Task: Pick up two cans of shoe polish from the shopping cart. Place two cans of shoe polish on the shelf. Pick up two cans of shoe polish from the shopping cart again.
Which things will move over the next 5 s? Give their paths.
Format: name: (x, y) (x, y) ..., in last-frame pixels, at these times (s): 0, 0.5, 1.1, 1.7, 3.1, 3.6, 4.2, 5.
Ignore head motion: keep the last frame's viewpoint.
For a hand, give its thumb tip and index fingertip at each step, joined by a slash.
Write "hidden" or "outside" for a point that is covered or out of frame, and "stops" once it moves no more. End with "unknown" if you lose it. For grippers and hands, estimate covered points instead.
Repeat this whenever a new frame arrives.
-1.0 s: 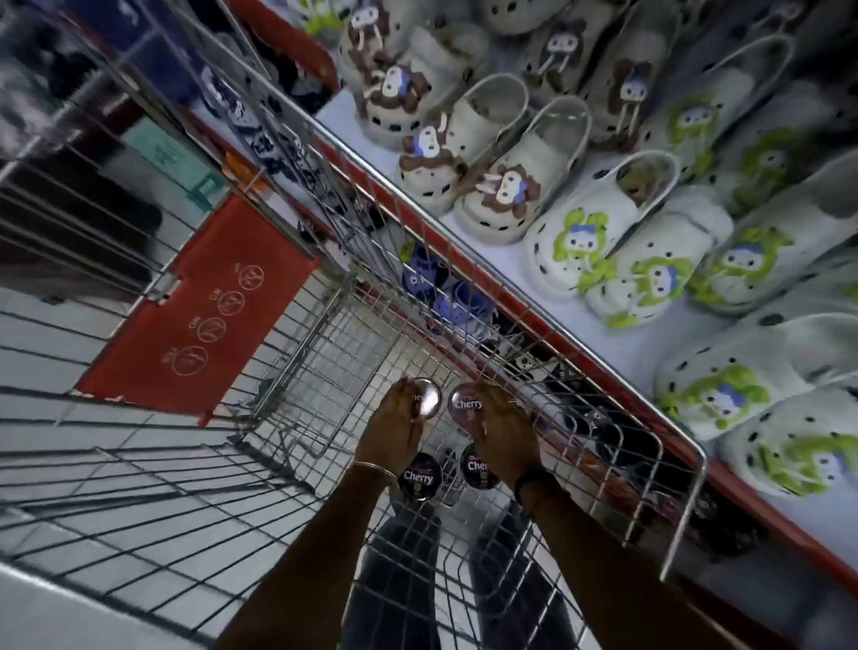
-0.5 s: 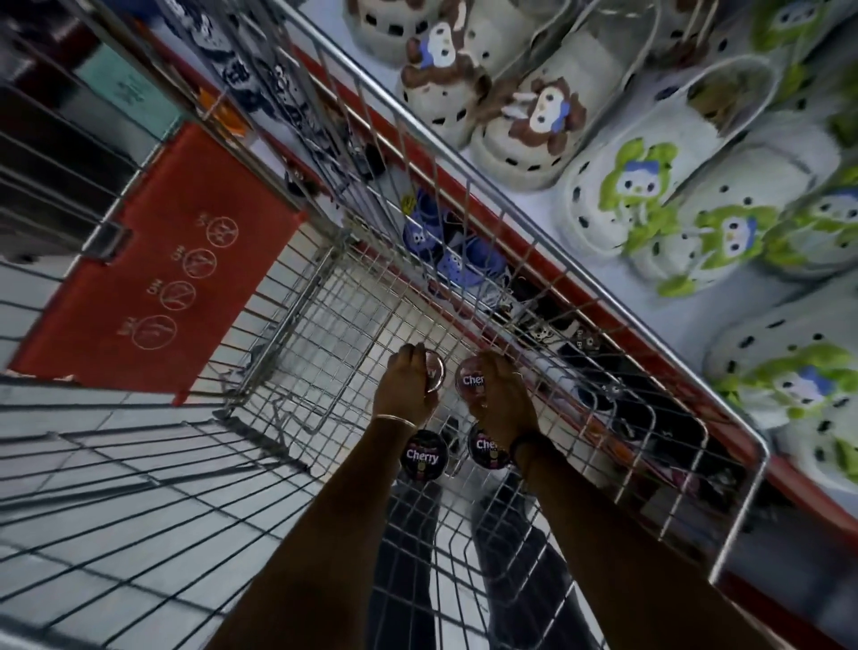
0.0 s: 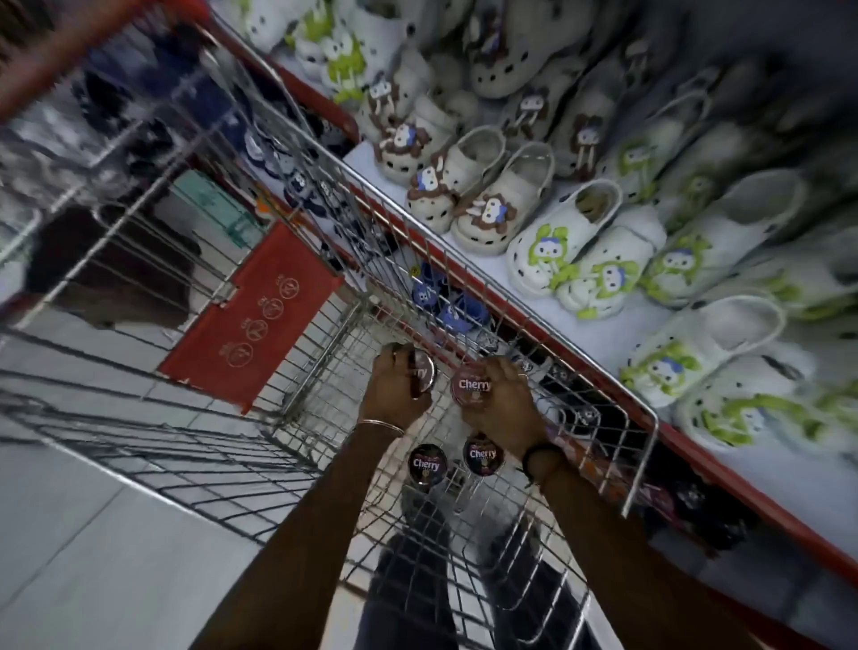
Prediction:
brown Cherry shoe polish tin: (417, 373) (515, 289) outside outside outside stops
brown Cherry shoe polish tin: (473, 385) (641, 315) hidden outside outside stops
black Cherry shoe polish tin: (426, 465) (426, 465) (426, 465) (426, 465) (426, 465) (426, 465) (432, 461) (428, 428)
black Cherry shoe polish tin: (483, 454) (483, 454) (483, 454) (483, 454) (483, 454) (483, 454) (481, 453) (483, 430)
left hand: (428, 400)/(410, 354) (562, 357)/(517, 261) unknown
right hand: (464, 411)/(472, 366) (625, 369)/(632, 267) unknown

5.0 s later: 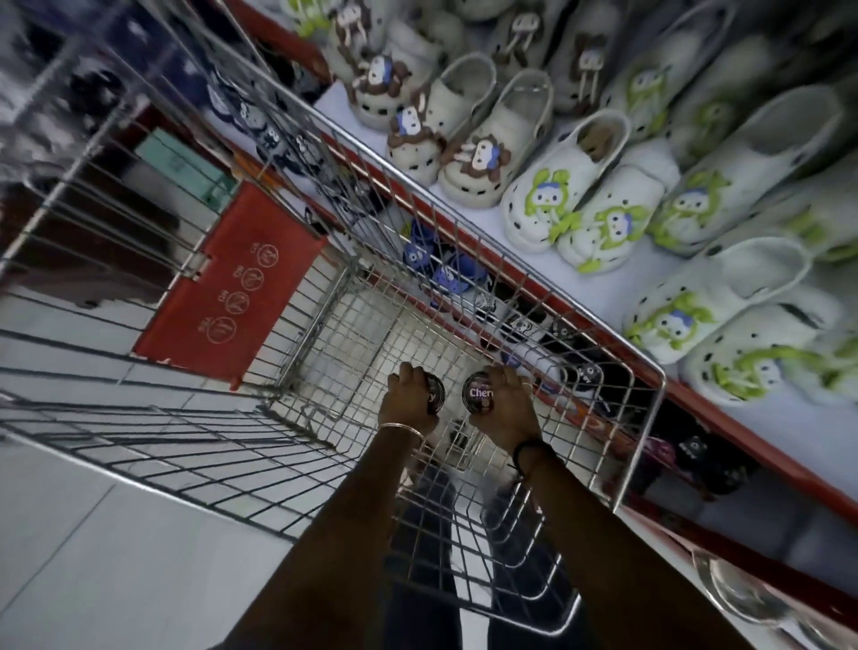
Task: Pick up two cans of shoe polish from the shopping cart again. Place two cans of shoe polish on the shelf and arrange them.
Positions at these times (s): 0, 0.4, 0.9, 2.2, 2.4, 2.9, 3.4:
black Cherry shoe polish tin: (426, 394) (468, 382) hidden hidden hidden hidden hidden
black Cherry shoe polish tin: (483, 393) (538, 366) hidden hidden hidden hidden hidden
left hand: (431, 417)/(419, 378) (467, 384)/(441, 331) (799, 289)/(742, 135) unknown
right hand: (470, 421)/(483, 372) (505, 387)/(529, 327) outside unknown

